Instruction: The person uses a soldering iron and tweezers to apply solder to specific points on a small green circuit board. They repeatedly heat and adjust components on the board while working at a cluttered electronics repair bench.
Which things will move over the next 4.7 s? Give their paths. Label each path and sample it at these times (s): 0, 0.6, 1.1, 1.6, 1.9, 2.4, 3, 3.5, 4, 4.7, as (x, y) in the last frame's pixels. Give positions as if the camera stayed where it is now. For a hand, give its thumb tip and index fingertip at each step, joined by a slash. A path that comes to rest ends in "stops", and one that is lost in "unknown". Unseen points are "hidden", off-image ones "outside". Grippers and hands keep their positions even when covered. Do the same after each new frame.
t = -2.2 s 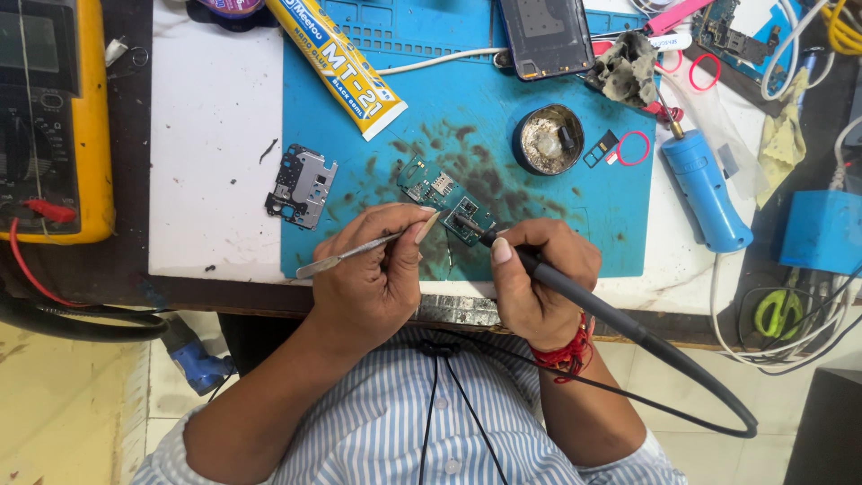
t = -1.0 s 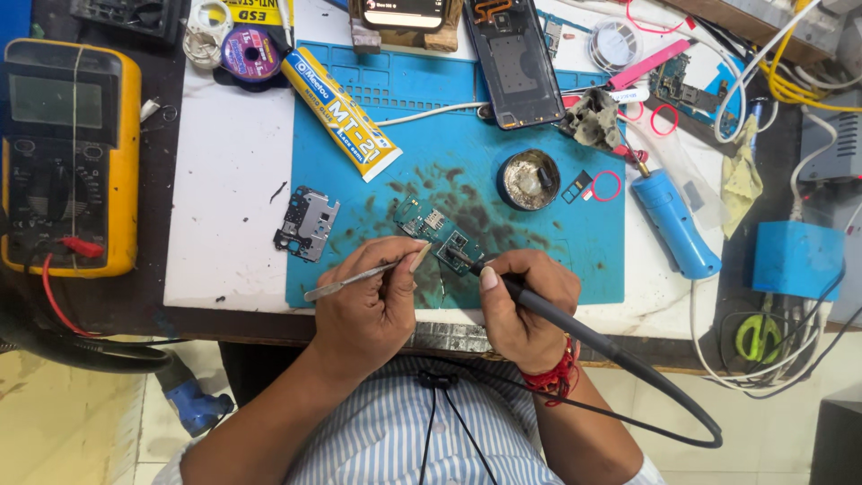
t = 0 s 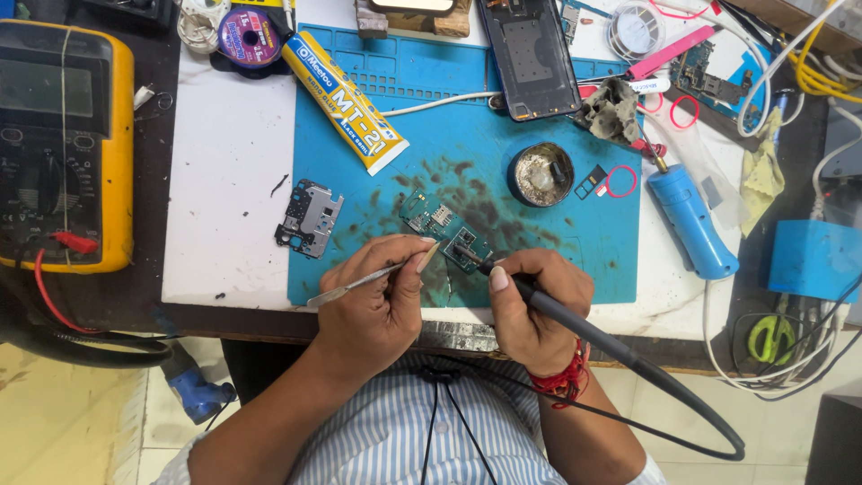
black soldering iron: (544, 303) (542, 303) (544, 302) (543, 302) (543, 301) (543, 302) (543, 302) (545, 302) (545, 303) (478, 278)
metal tweezers: (369, 278) (369, 279) (368, 279) (369, 279) (369, 279) (369, 279) (370, 278) (369, 278) (370, 279) (305, 269)
left hand: (422, 253)/(423, 243) (422, 252)/(423, 242) (423, 253)/(424, 243) (424, 253)/(424, 243) (424, 252)/(424, 243) (423, 253)/(425, 243) (424, 253)/(423, 243) (423, 253)/(424, 243) (425, 253)/(424, 243) (370, 272)/(384, 270)
right hand: (497, 268)/(506, 271) (497, 266)/(506, 271) (499, 268)/(507, 271) (499, 267)/(507, 272) (499, 268)/(508, 271) (499, 267)/(508, 272) (499, 268)/(508, 272) (500, 267)/(509, 272) (500, 268)/(509, 273) (464, 272)/(454, 233)

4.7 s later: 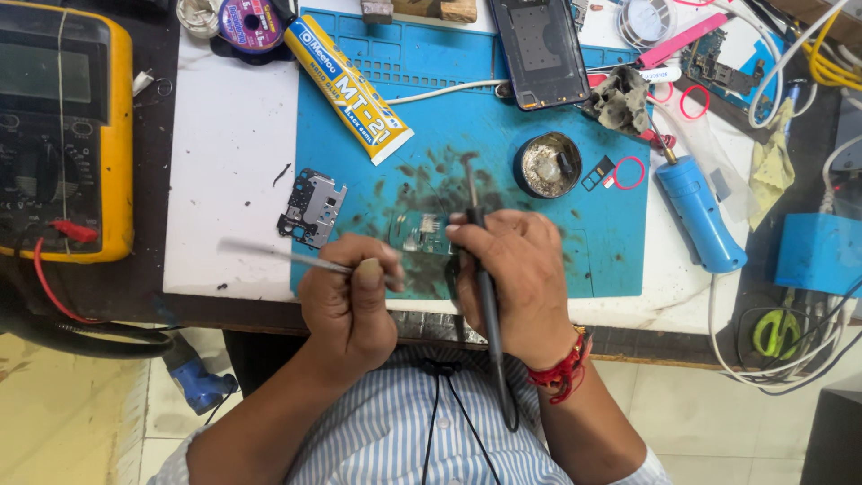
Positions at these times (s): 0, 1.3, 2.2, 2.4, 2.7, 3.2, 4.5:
black soldering iron: (482, 269) (496, 267) (560, 277) (561, 277) (560, 278) (563, 284) (558, 288)
metal tweezers: (307, 260) (346, 293) (366, 270) stops
small green circuit board: (442, 234) (464, 235) (469, 251) stops
left hand: (373, 263)/(388, 261) (396, 270)/(410, 235) (420, 246)/(422, 232) stops
right hand: (468, 264)/(459, 224) (458, 257)/(481, 210) (523, 245)/(524, 242) (524, 245)/(527, 242) (525, 247)/(526, 246) (523, 254)/(526, 257) (513, 257)/(519, 263)

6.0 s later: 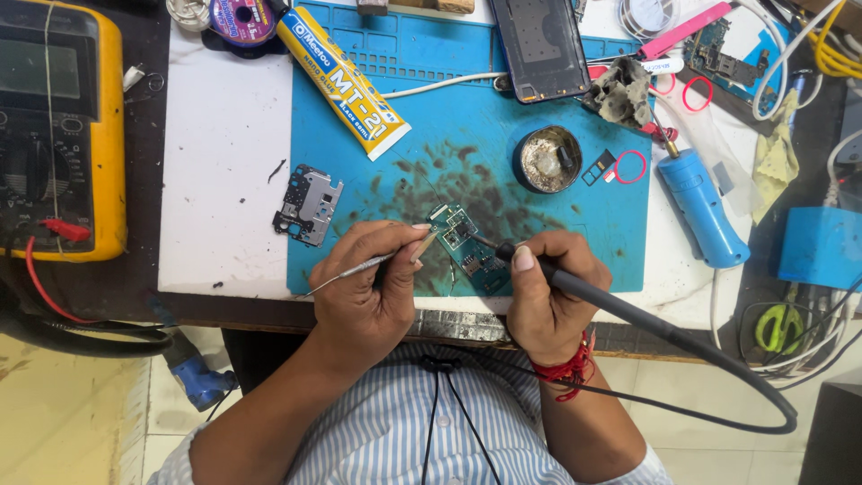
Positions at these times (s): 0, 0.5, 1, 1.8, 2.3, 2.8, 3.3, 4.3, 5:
black soldering iron: (564, 280) (561, 282) (501, 275) (512, 265) (548, 273) (524, 282) (522, 277) (520, 271) (519, 270)
metal tweezers: (364, 265) (365, 262) (343, 252) (367, 273) (320, 242) (381, 295) (393, 285) (399, 281) (399, 281)
small green circuit board: (467, 248) (467, 248) (457, 231) (456, 228) (452, 208) stops
left hand: (415, 241)/(419, 227) (415, 240)/(418, 224) (385, 240)/(386, 206) (381, 266)/(393, 248) (379, 247)/(362, 224) (430, 257)/(428, 245) (438, 252)/(437, 245) stops
right hand: (527, 248)/(527, 252) (531, 249)/(532, 239) (464, 266)/(482, 229) (470, 258)/(497, 222) (524, 256)/(552, 215) (493, 253)/(506, 245) stops

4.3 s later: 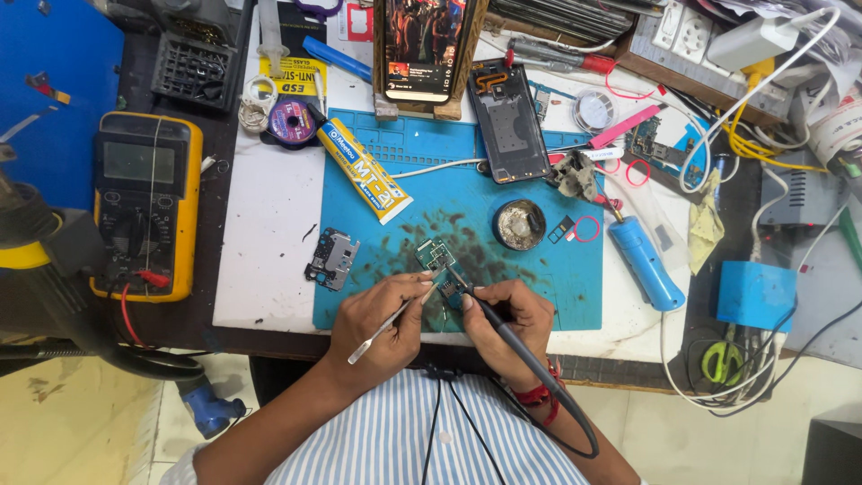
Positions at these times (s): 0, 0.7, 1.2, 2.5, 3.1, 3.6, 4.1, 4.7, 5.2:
black soldering iron: (493, 317) (493, 316) (493, 316) (493, 313) (491, 312) (491, 312) (491, 312) (500, 311) (468, 311)
metal tweezers: (391, 319) (391, 319) (392, 318) (389, 317) (389, 318) (389, 319) (389, 317) (378, 321) (359, 320)
left hand: (425, 292)/(423, 288) (425, 292)/(424, 288) (426, 291)/(424, 287) (424, 287)/(422, 284) (424, 288)/(421, 285) (422, 287)/(421, 284) (424, 287)/(422, 284) (418, 293)/(415, 287) (396, 300)/(393, 289)
right hand: (469, 297)/(480, 294) (469, 296)/(480, 295) (470, 295)/(480, 294) (468, 293)/(480, 291) (468, 292)/(479, 291) (468, 291)/(479, 290) (468, 291)/(479, 290) (461, 293)/(479, 266) (447, 294)/(443, 263)

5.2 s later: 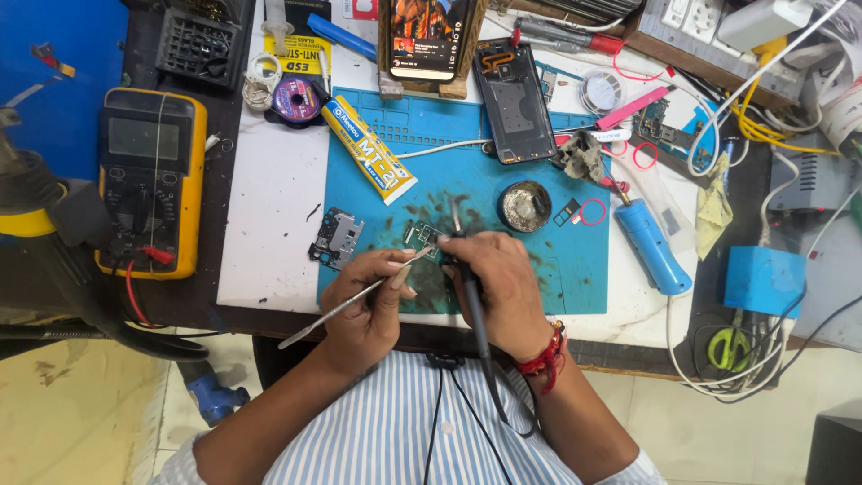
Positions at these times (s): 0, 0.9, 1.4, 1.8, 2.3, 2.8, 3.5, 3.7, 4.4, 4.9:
black soldering iron: (470, 287) (477, 286) (522, 273) (508, 290) (505, 290) (505, 291) stops
metal tweezers: (361, 295) (354, 296) (386, 300) (399, 296) (394, 294) (392, 290) (395, 294) stops
left hand: (398, 275)/(394, 264) (394, 277)/(391, 265) (428, 271)/(429, 256) (432, 271)/(436, 251) (430, 267)/(433, 250) (429, 266)/(430, 251) (431, 268)/(433, 254) stops
right hand: (449, 271)/(444, 238) (465, 265)/(453, 237) (500, 254)/(516, 227) (486, 270)/(496, 261) (482, 270)/(493, 265) (482, 270)/(495, 269) (472, 271)/(486, 268) stops

